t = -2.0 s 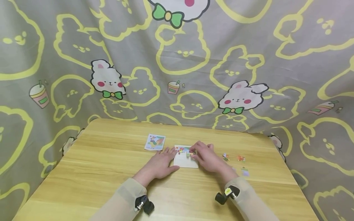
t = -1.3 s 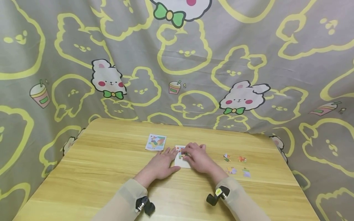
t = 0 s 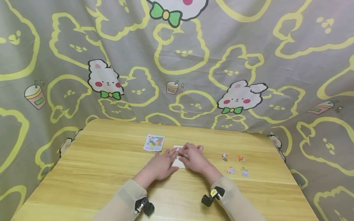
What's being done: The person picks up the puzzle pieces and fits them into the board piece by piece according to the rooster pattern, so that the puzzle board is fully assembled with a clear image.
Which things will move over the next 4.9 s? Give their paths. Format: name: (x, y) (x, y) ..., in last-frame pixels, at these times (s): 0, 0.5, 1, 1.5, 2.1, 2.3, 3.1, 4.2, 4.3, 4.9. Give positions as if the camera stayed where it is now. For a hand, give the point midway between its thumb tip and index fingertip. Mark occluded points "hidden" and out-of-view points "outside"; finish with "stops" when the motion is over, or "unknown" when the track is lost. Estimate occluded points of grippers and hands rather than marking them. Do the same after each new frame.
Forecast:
green and blue multicolored puzzle piece: (225, 157) (225, 157) (225, 157) (225, 157) (225, 156) (226, 156) (225, 157) (209, 157) (206, 156) (197, 156)
right hand: (179, 157) (188, 155) (205, 155) (220, 158) (225, 157) (226, 157) (226, 157) (209, 156) (206, 156) (197, 155)

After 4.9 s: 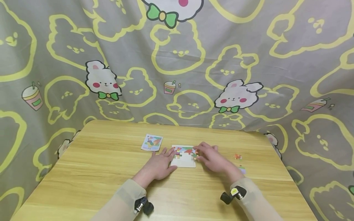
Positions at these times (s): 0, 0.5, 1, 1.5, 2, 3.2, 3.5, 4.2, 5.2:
green and blue multicolored puzzle piece: (195, 155) (189, 155) (185, 154) (182, 154) (182, 155) stops
right hand: (195, 154) (189, 154) (186, 153) (184, 154) (183, 155) (182, 155) (182, 155) (203, 154) (232, 156)

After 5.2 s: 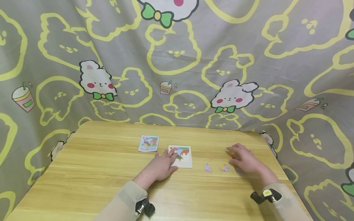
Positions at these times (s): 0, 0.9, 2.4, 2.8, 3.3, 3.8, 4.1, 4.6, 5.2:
orange-red puzzle piece: (234, 156) (233, 158) (227, 156) (217, 154) (205, 153) (194, 154) (189, 155) (184, 155) (184, 154)
right hand: (229, 155) (233, 159) (227, 157) (217, 155) (204, 154) (193, 155) (188, 156) (184, 156) (184, 156)

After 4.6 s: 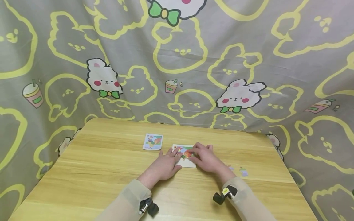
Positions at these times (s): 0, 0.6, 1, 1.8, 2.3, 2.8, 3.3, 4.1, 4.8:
right hand: (188, 155) (188, 156) (189, 157) (189, 157) (190, 157) (201, 155) (210, 165) (211, 168) (211, 169)

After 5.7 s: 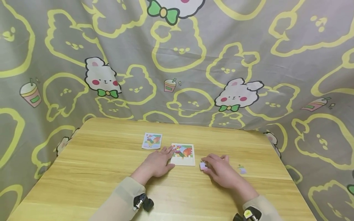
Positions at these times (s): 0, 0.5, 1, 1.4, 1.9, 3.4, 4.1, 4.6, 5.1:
lavender corner puzzle piece: (204, 166) (192, 161) (181, 159) (177, 159) stops
right hand: (203, 166) (191, 162) (179, 159) (176, 158) (175, 159) (189, 157) (221, 165) (226, 168) (226, 170)

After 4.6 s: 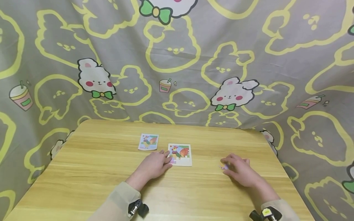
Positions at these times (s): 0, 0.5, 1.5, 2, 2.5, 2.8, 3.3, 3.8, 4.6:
yellow and lavender puzzle piece: (225, 168) (223, 167) (219, 162) (210, 159) (201, 157) (197, 157) (190, 158) (184, 159) (180, 160)
right hand: (223, 167) (223, 169) (218, 163) (210, 159) (201, 158) (196, 158) (189, 158) (182, 160) (178, 160)

